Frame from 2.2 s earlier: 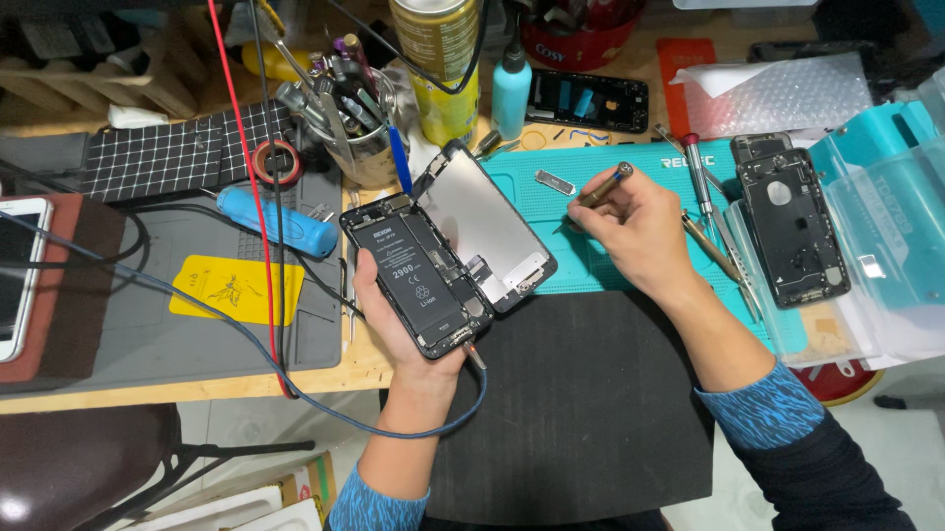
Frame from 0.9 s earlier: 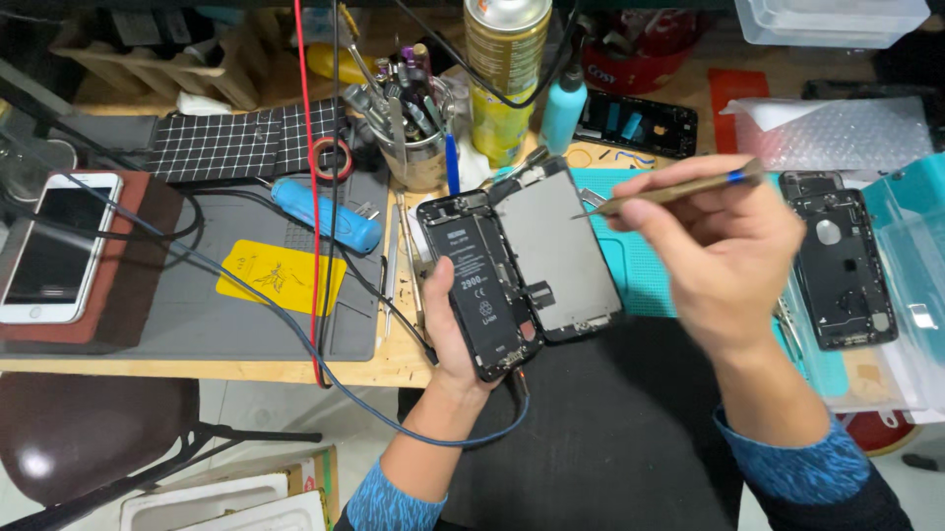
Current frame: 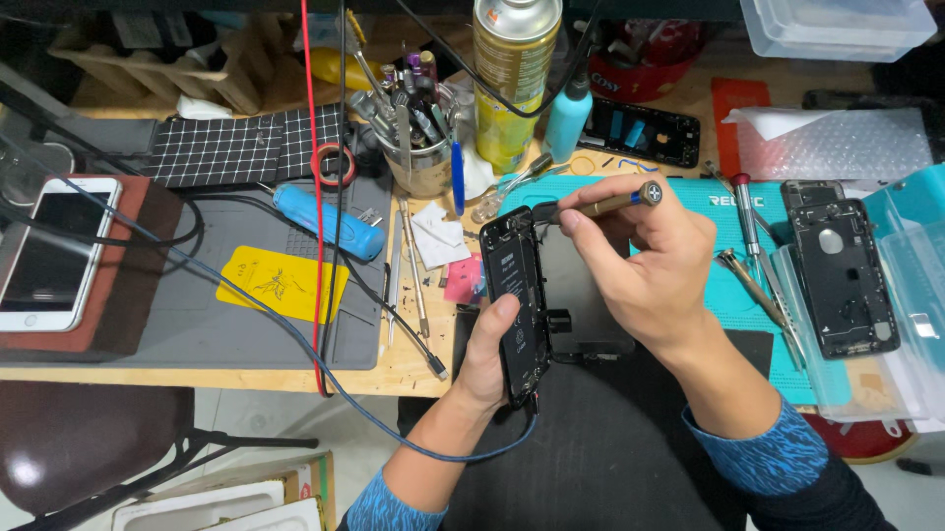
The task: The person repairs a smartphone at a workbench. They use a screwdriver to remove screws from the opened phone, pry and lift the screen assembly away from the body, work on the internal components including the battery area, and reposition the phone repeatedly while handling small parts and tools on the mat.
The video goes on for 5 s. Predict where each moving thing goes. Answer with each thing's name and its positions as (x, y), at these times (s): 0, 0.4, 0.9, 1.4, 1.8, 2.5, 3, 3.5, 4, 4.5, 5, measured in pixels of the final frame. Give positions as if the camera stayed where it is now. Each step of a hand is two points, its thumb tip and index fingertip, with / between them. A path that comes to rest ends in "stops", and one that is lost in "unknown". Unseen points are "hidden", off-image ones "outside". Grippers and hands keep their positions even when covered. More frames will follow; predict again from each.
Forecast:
left hand: (507, 296)/(543, 255) (506, 298)/(540, 265) (506, 298)/(541, 262) (505, 294)/(539, 262) (504, 296)/(539, 261) (502, 295)/(540, 268) (497, 291)/(541, 268) (494, 290)/(543, 261) (493, 287)/(542, 262) (492, 284)/(536, 265) (486, 283)/(527, 259)
right hand: (570, 213)/(585, 196) (566, 218)/(581, 199) (565, 217)/(579, 199) (562, 219)/(576, 201) (563, 220)/(578, 204) (563, 225)/(580, 209) (565, 219)/(599, 195) (568, 217)/(610, 212) (567, 212)/(608, 210) (578, 209)/(602, 197) (573, 219)/(595, 177)

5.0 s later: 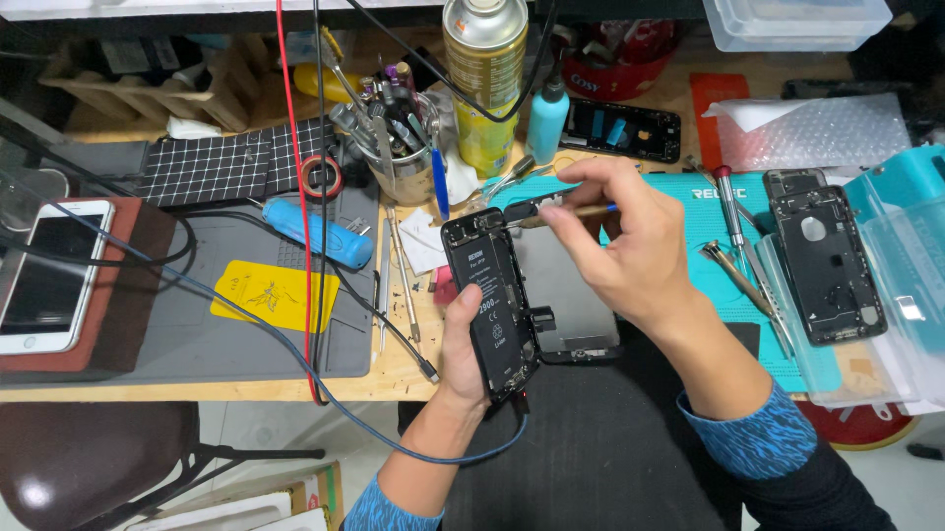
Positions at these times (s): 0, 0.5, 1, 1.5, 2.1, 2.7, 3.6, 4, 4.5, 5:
opened black smartphone with attached screen: (502, 299) (497, 298) (497, 299) (496, 298) (489, 304) (494, 311) (496, 311) (492, 309) (495, 309) (485, 308)
bronze precision screwdriver with blue ring: (569, 215) (550, 216) (555, 213) (556, 212) (558, 221) (573, 232) (569, 230) (565, 230) (574, 229) (624, 216)
left hand: (470, 286)/(511, 261) (464, 287)/(497, 263) (469, 289)/(503, 268) (465, 289)/(497, 263) (449, 303)/(499, 272) (467, 325)/(507, 268) (469, 321)/(513, 279) (464, 317)/(505, 269) (467, 314)/(517, 270) (433, 300)/(495, 274)
right hand: (549, 219)/(567, 176) (542, 225)/(555, 182) (545, 220)/(560, 179) (547, 213)/(554, 175) (561, 226)/(564, 186) (563, 240)/(572, 211) (555, 237)/(570, 197) (554, 251)/(563, 209) (552, 229)/(575, 200) (600, 201)/(649, 189)

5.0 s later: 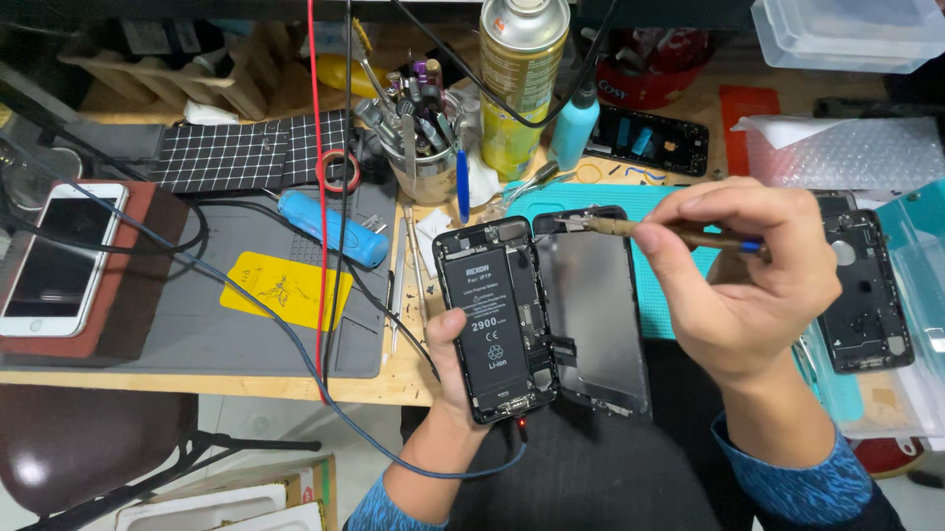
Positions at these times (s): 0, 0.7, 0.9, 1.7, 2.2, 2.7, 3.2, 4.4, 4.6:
opened black smartphone with attached screen: (508, 317) (515, 324) (521, 329) (520, 329) (519, 329) (522, 322) (542, 298) (435, 197) (397, 218)
bronze precision screwdriver with blue ring: (672, 235) (645, 262) (634, 271) (630, 268) (631, 269) (622, 250) (665, 197) (734, 204) (627, 219)
left hand: (456, 306)/(519, 282) (473, 336)/(529, 284) (488, 343)/(539, 284) (484, 343)/(537, 290) (484, 339)/(535, 281) (486, 318)/(543, 281) (513, 266)/(561, 265) (372, 147)/(435, 154) (321, 173)/(389, 172)
right hand: (645, 216)/(702, 208) (607, 243)/(647, 233) (603, 248)/(639, 241) (592, 249)/(631, 245) (600, 247)/(638, 247) (595, 232)/(630, 231) (645, 199)/(720, 135) (722, 210)/(729, 189) (625, 223)/(627, 190)

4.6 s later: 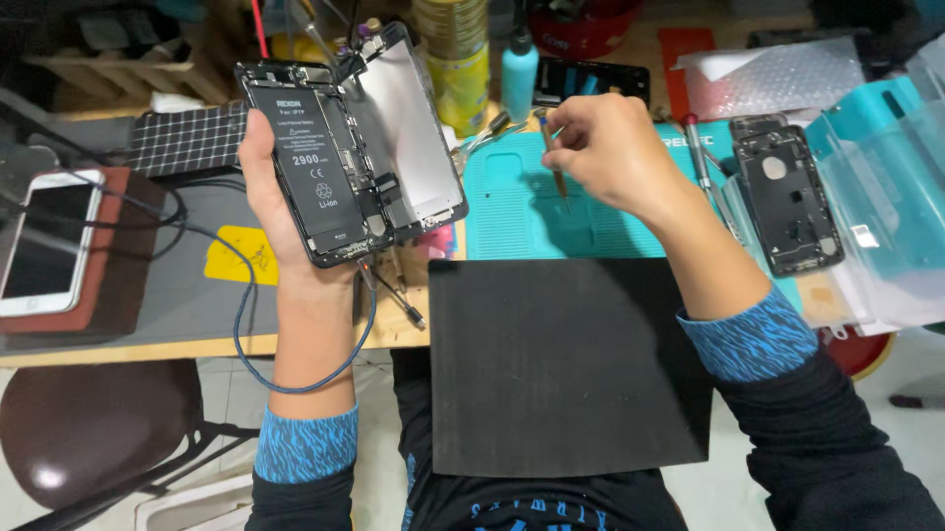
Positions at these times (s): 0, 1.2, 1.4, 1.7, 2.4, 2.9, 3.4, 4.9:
opened black smartphone with attached screen: (328, 159) (336, 162) (341, 163) (352, 180) (478, 162) (473, 146) (445, 149) (445, 152)
bronze precision screwdriver with blue ring: (552, 153) (635, 97) (614, 108) (573, 135) (594, 139) hidden hidden (577, 115)
left hand: (250, 119)/(314, 116) (265, 143)/(343, 106) (281, 160)/(356, 125) (286, 163)/(342, 149) (438, 118)/(486, 117) (426, 108)/(476, 109) (392, 113)/(443, 114) (405, 114)/(444, 114)
right hand: (550, 157)/(549, 127) (622, 100)/(625, 91) (602, 112)/(602, 101) (564, 142)/(572, 132) (579, 152)/(588, 145) (546, 176)/(542, 159) (510, 203)/(520, 167) (563, 126)/(562, 117)

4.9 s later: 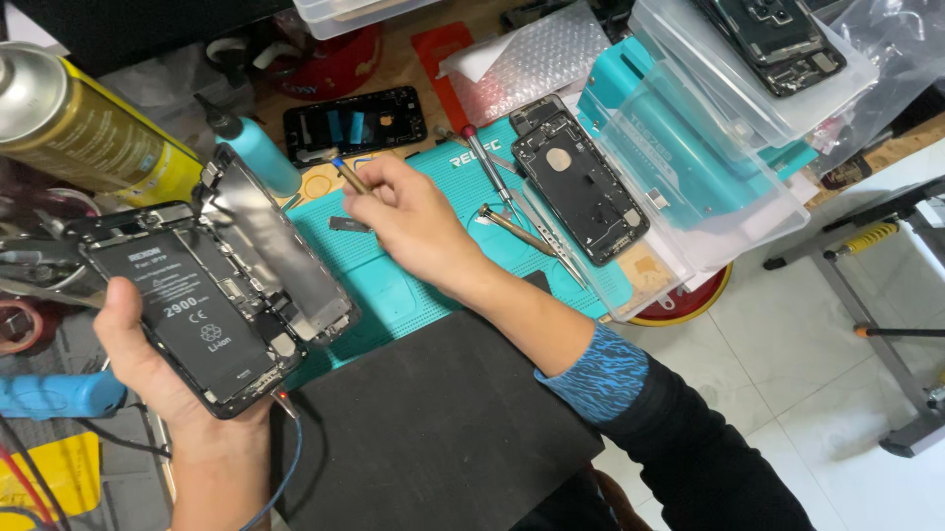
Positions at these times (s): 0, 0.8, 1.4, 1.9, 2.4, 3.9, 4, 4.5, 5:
opened black smartphone with attached screen: (204, 299) (220, 313) (276, 292) (257, 290) (223, 317) (252, 281) (245, 286) (234, 293) (213, 319)
bronze precision screwdriver with blue ring: (359, 184) (367, 158) (483, 132) (469, 168) (405, 156) (312, 234) (305, 227) (305, 277) (313, 255)
left hand: (111, 288)/(181, 254) (152, 291)/(253, 246) (217, 248)/(299, 239) (183, 250)/(276, 237) (172, 290)/(245, 261) (168, 284)/(243, 250) (167, 280)/(240, 246) (212, 295)/(230, 238) (141, 308)/(220, 263)
right hand: (346, 205)/(345, 190) (355, 176)/(343, 196) (458, 153)/(474, 147) (455, 191)/(469, 174) (382, 162)/(403, 186) (260, 262)/(292, 241) (247, 255)/(274, 221) (251, 336)/(258, 276) (300, 257)/(307, 289)

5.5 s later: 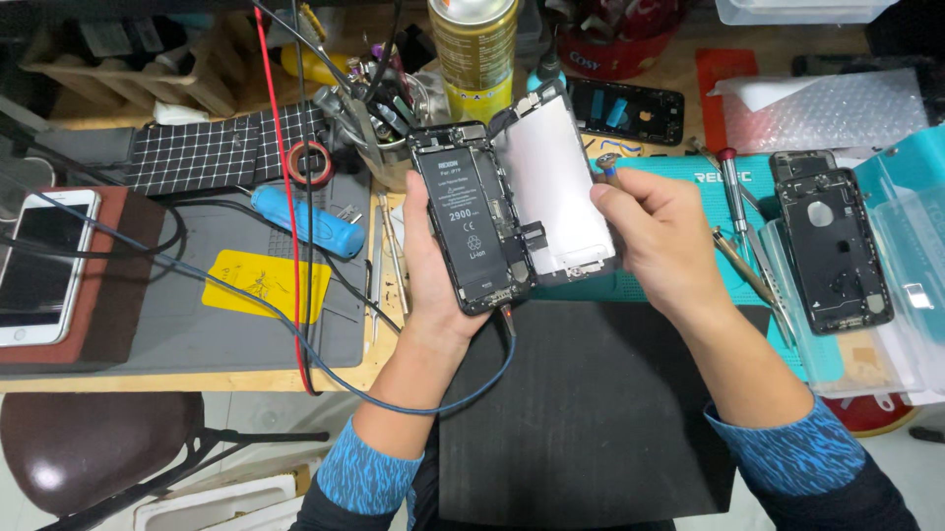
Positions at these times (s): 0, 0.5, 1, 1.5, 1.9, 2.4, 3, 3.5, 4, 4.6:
opened black smartphone with attached screen: (480, 214) (498, 221) (501, 232) (496, 235) stops
bronze precision screwdriver with blue ring: (617, 183) (643, 185) (660, 196) (589, 246) (595, 260) (584, 257) (580, 255) (579, 263) stops
left hand: (409, 172)/(482, 165) (426, 172)/(504, 176) (438, 185)/(497, 196) (441, 201)/(508, 189) (435, 203)/(503, 193) (437, 202)/(509, 195) (437, 207)/(509, 195) (437, 200)/(506, 197) (449, 208)/(522, 199) (441, 197)/(507, 207)
right hand: (598, 188)/(589, 211) (616, 190)/(629, 221) (628, 191)/(639, 217) (602, 250)/(592, 236) (571, 264)/(567, 249) (564, 258)/(562, 243) (561, 258)/(557, 245) (561, 265)/(557, 252) (562, 266)/(554, 254) (554, 271)/(550, 255)

